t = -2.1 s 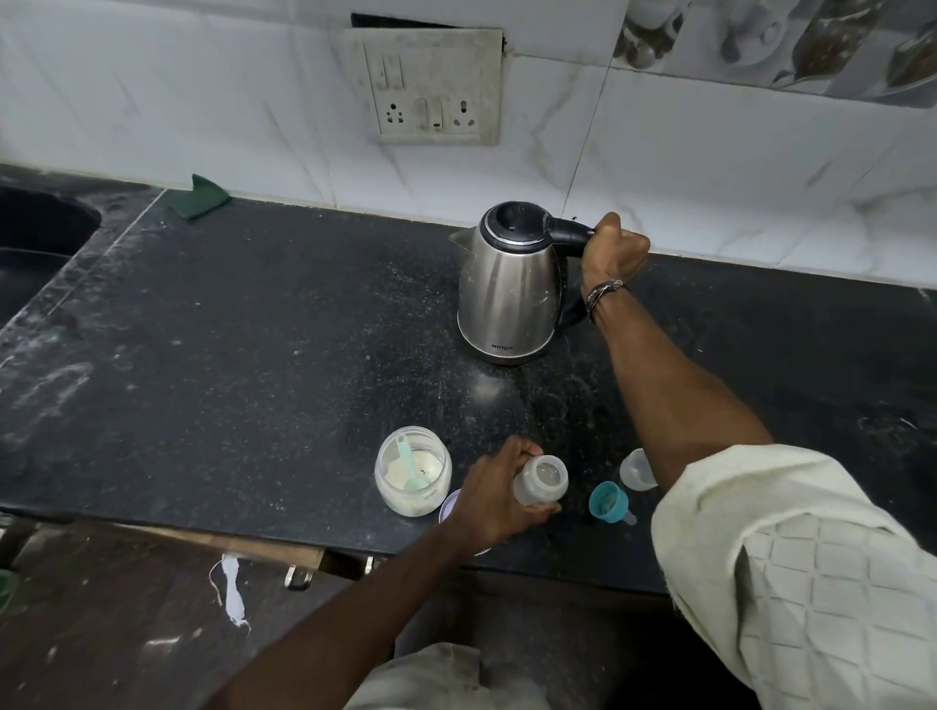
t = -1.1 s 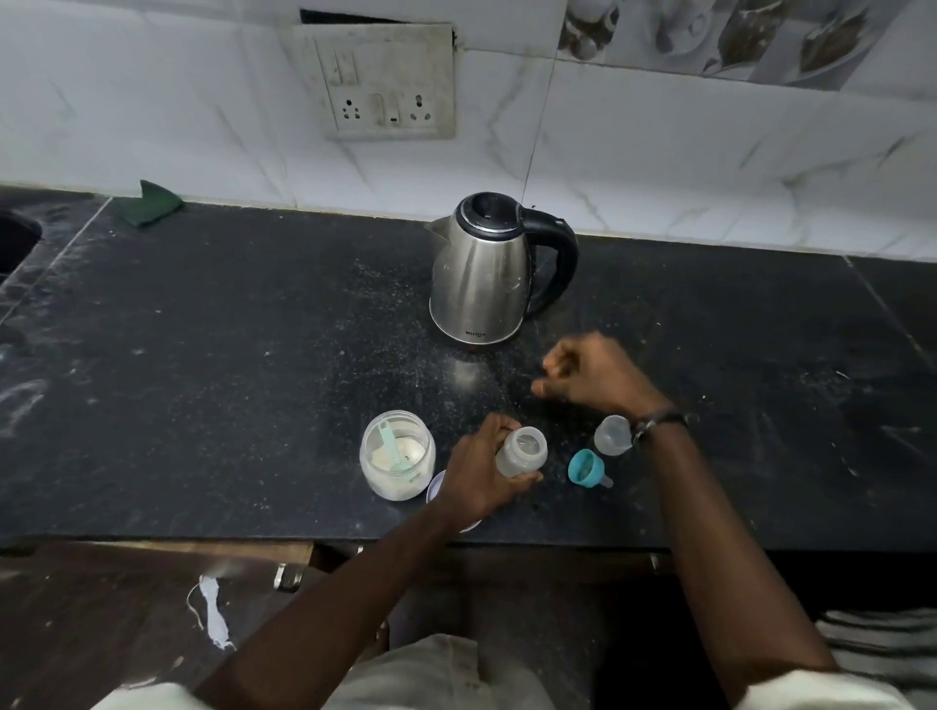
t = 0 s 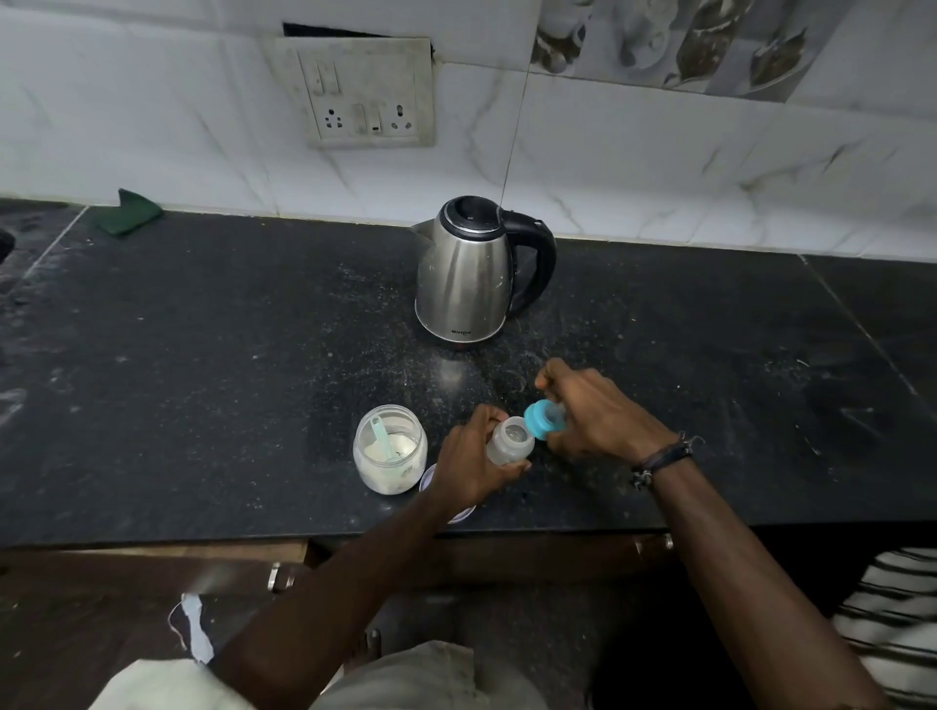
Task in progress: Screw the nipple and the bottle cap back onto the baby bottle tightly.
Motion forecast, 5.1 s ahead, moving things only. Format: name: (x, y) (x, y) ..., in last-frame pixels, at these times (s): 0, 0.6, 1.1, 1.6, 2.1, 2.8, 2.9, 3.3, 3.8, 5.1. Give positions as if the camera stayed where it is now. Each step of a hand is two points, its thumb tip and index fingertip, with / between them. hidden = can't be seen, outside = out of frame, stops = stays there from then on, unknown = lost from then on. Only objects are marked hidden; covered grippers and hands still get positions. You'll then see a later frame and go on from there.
bottle nipple with teal ring: (546, 417) (515, 430) (515, 430) (515, 430) (515, 422) (511, 424) (511, 424) (518, 432) (517, 430) (511, 437)
clear plastic bottle cap: (598, 413) (598, 413) (598, 413) (598, 413) (598, 413) (598, 413) (598, 413) (594, 414) (590, 415) (517, 427)
left hand: (528, 464)/(502, 424) (527, 459)/(500, 413) (525, 460)/(500, 418) (528, 461)/(504, 420) (527, 463)/(504, 424) (515, 447)/(503, 428) (516, 447)/(503, 427) (534, 462)/(504, 426) stops
right hand: (550, 443)/(542, 388) (519, 447)/(505, 413) (508, 452)/(520, 419) (520, 451)/(520, 412) (492, 421)/(542, 424) (495, 429)/(529, 435) (497, 424)/(529, 433) (551, 380)/(582, 410) (572, 429)/(595, 410) (521, 447)/(496, 418)

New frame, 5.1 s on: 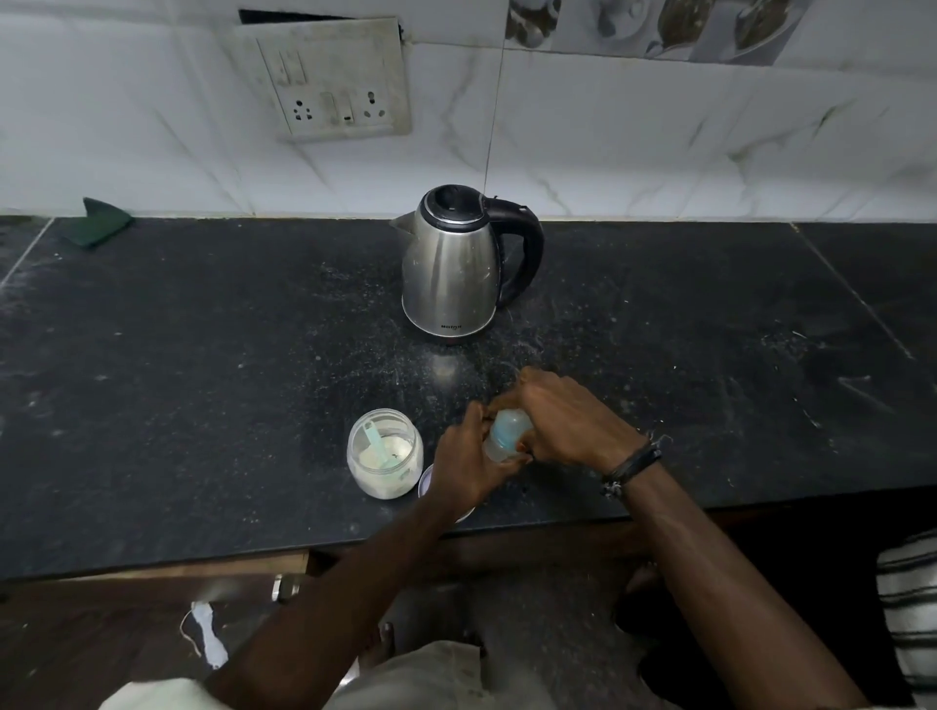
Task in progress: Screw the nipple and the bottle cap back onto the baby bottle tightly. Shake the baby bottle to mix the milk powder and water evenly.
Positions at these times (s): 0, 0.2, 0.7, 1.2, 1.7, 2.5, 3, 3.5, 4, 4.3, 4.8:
bottle nipple with teal ring: (508, 433) (507, 434) (509, 431) (513, 430) (512, 429) (524, 394) (522, 388) (517, 402) (527, 391) stops
clear plastic bottle cap: (512, 426) (510, 426) (514, 425) (517, 420) (516, 417) (530, 374) (532, 369) (515, 380) (533, 371) (530, 370) (523, 369)
left hand: (531, 453)/(493, 416) (531, 453)/(493, 417) (535, 453)/(496, 416) (549, 502)/(483, 371) (326, 346)/(344, 336) (322, 452)/(314, 433) (323, 450)/(316, 435) (322, 449)/(315, 433) (317, 448)/(313, 430) (317, 445)/(303, 420) (321, 446)/(312, 435)
right hand: (519, 444)/(491, 415) (522, 443)/(501, 417) (521, 450)/(498, 419) (520, 460)/(514, 388) (498, 468)/(508, 419) (502, 449)/(512, 418) (490, 451)/(507, 419) (490, 434)/(517, 403) (492, 440)/(515, 413) (493, 428)/(520, 406) (483, 439)/(509, 413)

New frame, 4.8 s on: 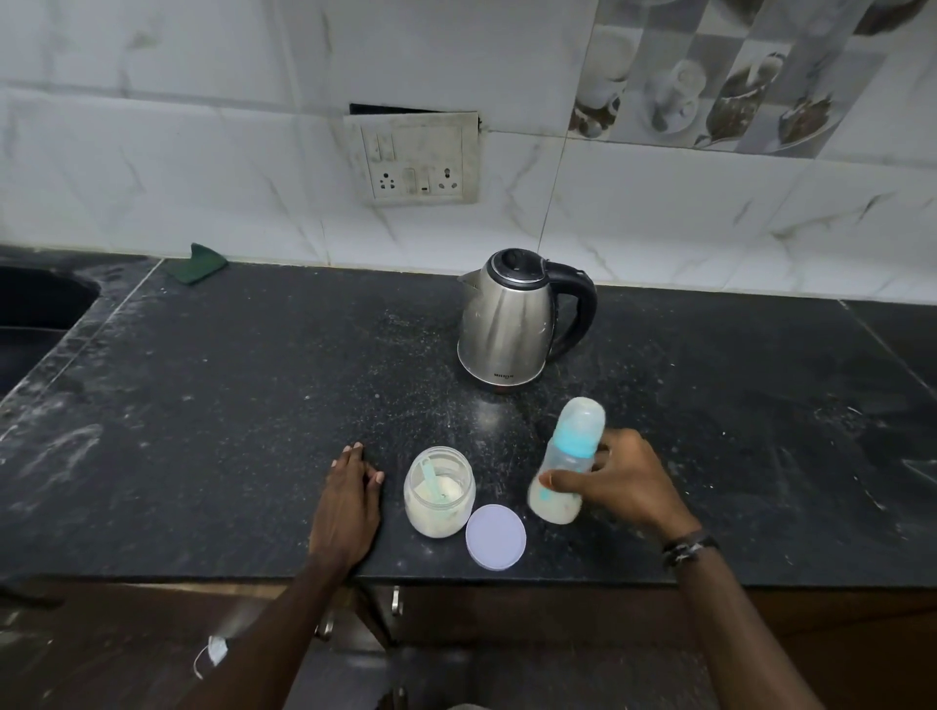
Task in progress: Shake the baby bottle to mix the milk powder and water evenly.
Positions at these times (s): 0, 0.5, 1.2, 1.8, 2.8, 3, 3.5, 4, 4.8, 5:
clear baby bottle: (561, 489) (556, 478) (560, 493) (565, 459) (570, 446) (580, 439) (576, 438) (560, 449) (553, 467) (554, 475)
bottle nipple with teal ring: (575, 439) (585, 432) (569, 447) (600, 419) (615, 418) (627, 417) (620, 407) (597, 411) (583, 425) (576, 431)
clear plastic bottle cap: (583, 417) (598, 413) (573, 425) (618, 403) (634, 410) (646, 410) (638, 397) (613, 397) (597, 408) (588, 411)
right hand: (539, 483)/(563, 460) (545, 476)/(568, 459) (540, 482)/(560, 455) (575, 444)/(571, 434) (583, 439)/(575, 432) (591, 435)/(583, 426) (586, 424)/(583, 420) (571, 427)/(570, 421) (560, 448)/(564, 433) (556, 454)/(561, 435)

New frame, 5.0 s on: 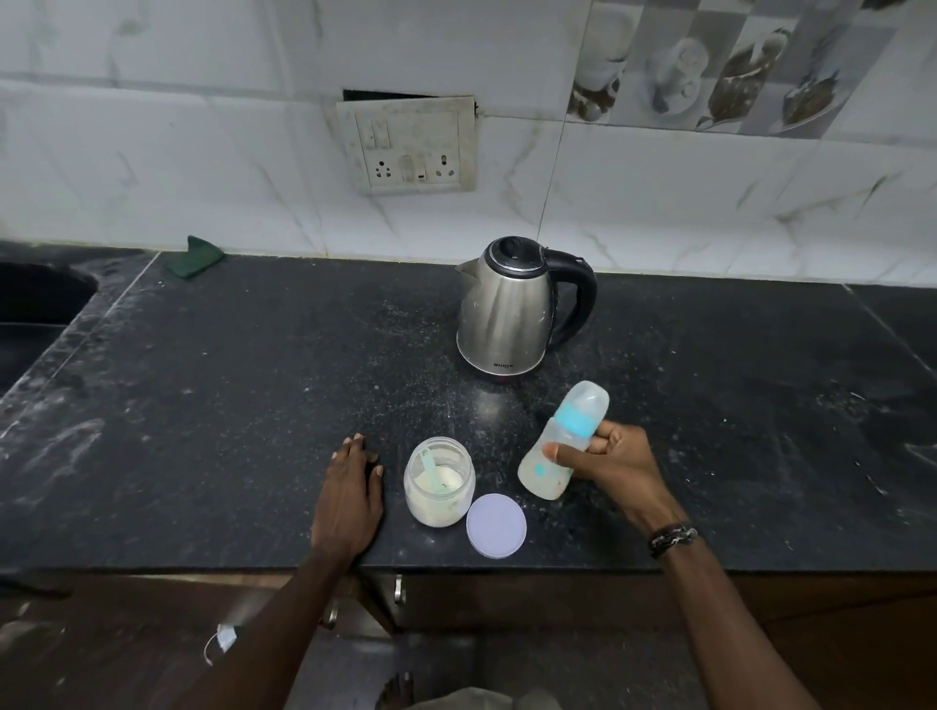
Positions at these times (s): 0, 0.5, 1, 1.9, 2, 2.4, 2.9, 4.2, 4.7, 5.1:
clear plastic bottle cap: (587, 400) (578, 399) (602, 390) (581, 396) (564, 406) (571, 406) (569, 401) (582, 398) (586, 401) (572, 404)
right hand: (555, 443)/(560, 424) (546, 449)/(556, 428) (548, 446)/(564, 427) (542, 450)/(567, 428) (540, 458)/(564, 435) (545, 455)/(572, 434) (539, 458)/(560, 436) (553, 464)/(567, 437) (553, 469)/(565, 446) (544, 462)/(555, 441)

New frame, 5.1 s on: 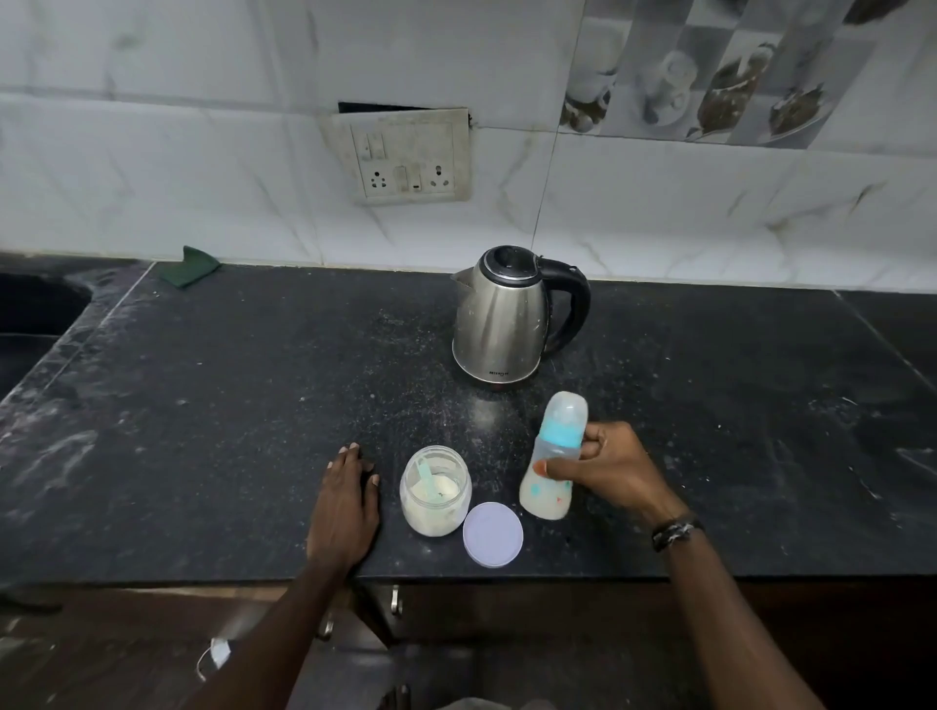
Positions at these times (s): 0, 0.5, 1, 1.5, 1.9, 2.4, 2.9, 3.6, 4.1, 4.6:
clear baby bottle: (549, 483) (550, 451) (560, 446) (563, 443) (566, 427) (549, 454) (548, 465) (554, 471) (560, 476) (566, 482)
bottle nipple with teal ring: (561, 433) (581, 411) (591, 408) (594, 402) (605, 388) (572, 408) (556, 418) (565, 421) (566, 423) (568, 430)
clear plastic bottle cap: (567, 411) (597, 395) (607, 393) (610, 387) (622, 374) (583, 388) (560, 395) (569, 398) (567, 401) (568, 406)
right hand: (539, 469)/(550, 448) (546, 437)/(556, 433) (557, 428)/(564, 428) (561, 420)/(570, 422) (571, 412)/(572, 406) (543, 438)/(554, 425) (532, 447)/(549, 430) (543, 459)/(556, 437) (546, 464)/(562, 442) (547, 469)/(567, 455)

